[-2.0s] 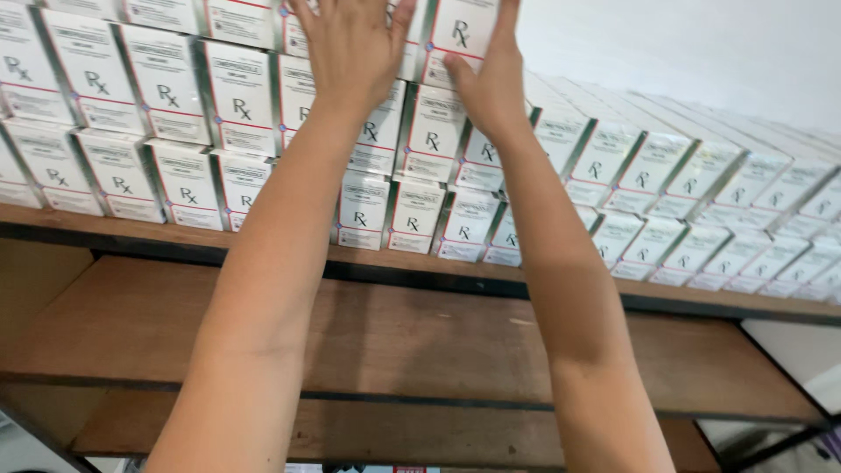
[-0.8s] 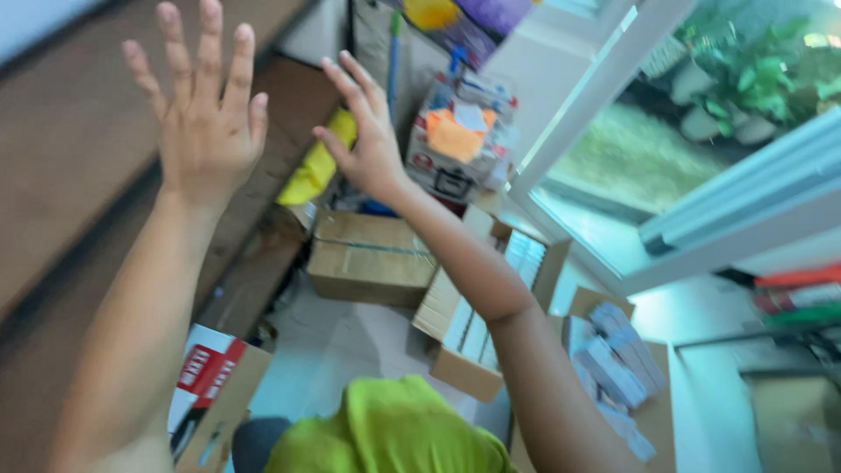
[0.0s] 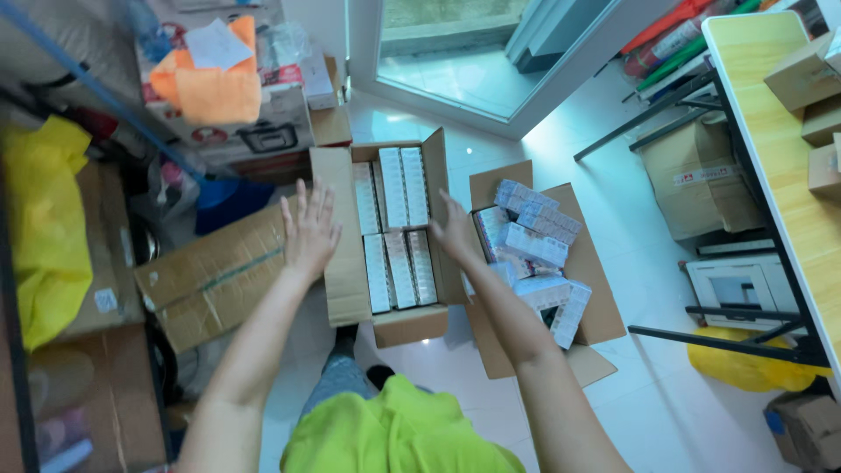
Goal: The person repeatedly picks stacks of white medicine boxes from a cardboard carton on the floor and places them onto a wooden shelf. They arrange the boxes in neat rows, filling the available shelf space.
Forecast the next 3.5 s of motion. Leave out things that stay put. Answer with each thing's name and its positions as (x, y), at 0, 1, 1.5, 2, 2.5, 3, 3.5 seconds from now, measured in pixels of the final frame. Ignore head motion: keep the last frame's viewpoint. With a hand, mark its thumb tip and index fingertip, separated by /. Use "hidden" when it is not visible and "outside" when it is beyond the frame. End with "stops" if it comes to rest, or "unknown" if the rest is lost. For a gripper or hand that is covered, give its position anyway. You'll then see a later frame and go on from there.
wrapped stack of white medicine boxes: (393, 188) (403, 167) (395, 186) (395, 196) (390, 205) (376, 213) (301, 260)
wrapped stack of white medicine boxes: (415, 187) (415, 187) (415, 187) (415, 187) (423, 162) (415, 163) (372, 242)
left hand: (340, 225)/(329, 187) (401, 213)/(393, 196) (398, 211)/(379, 202) (399, 218)/(381, 202) (393, 226)/(376, 210) (379, 235)/(360, 220) (303, 287)/(295, 267)
right hand: (429, 224)/(441, 191) (401, 212)/(410, 199) (401, 224)/(413, 220) (441, 199)/(436, 202) (422, 197)/(434, 198) (414, 203)/(433, 194) (413, 253)/(426, 230)

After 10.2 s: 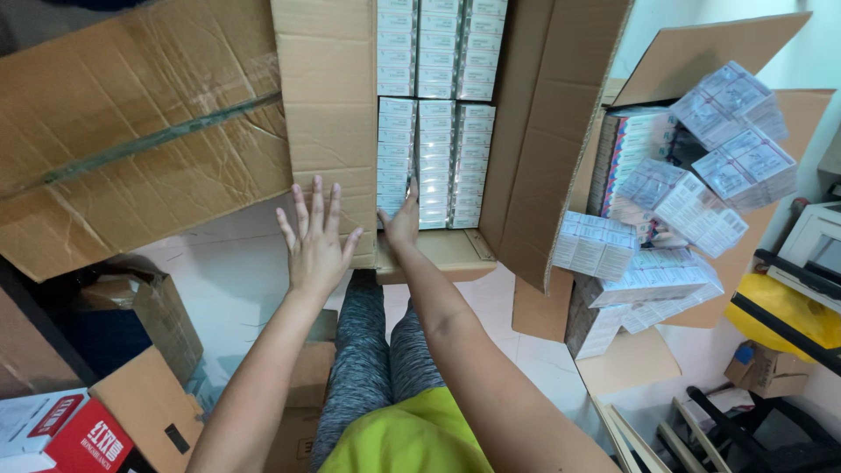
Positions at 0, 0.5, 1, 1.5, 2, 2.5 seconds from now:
wrapped stack of white medicine boxes: (396, 158) (384, 158) (377, 151) (349, 166) (213, 167) (240, 159)
wrapped stack of white medicine boxes: (434, 163) (434, 163) (434, 163) (434, 163) (406, 130) (413, 118)
left hand: (360, 232)/(335, 184) (361, 231)/(340, 189) (365, 231)/(342, 190) (363, 230)/(333, 189) (246, 235)/(257, 200) (272, 228)/(256, 197)
right hand: (378, 209)/(416, 180) (378, 215)/(382, 172) (371, 224)/(379, 175) (369, 274)/(377, 214) (414, 161)/(431, 146) (388, 141)/(434, 134)

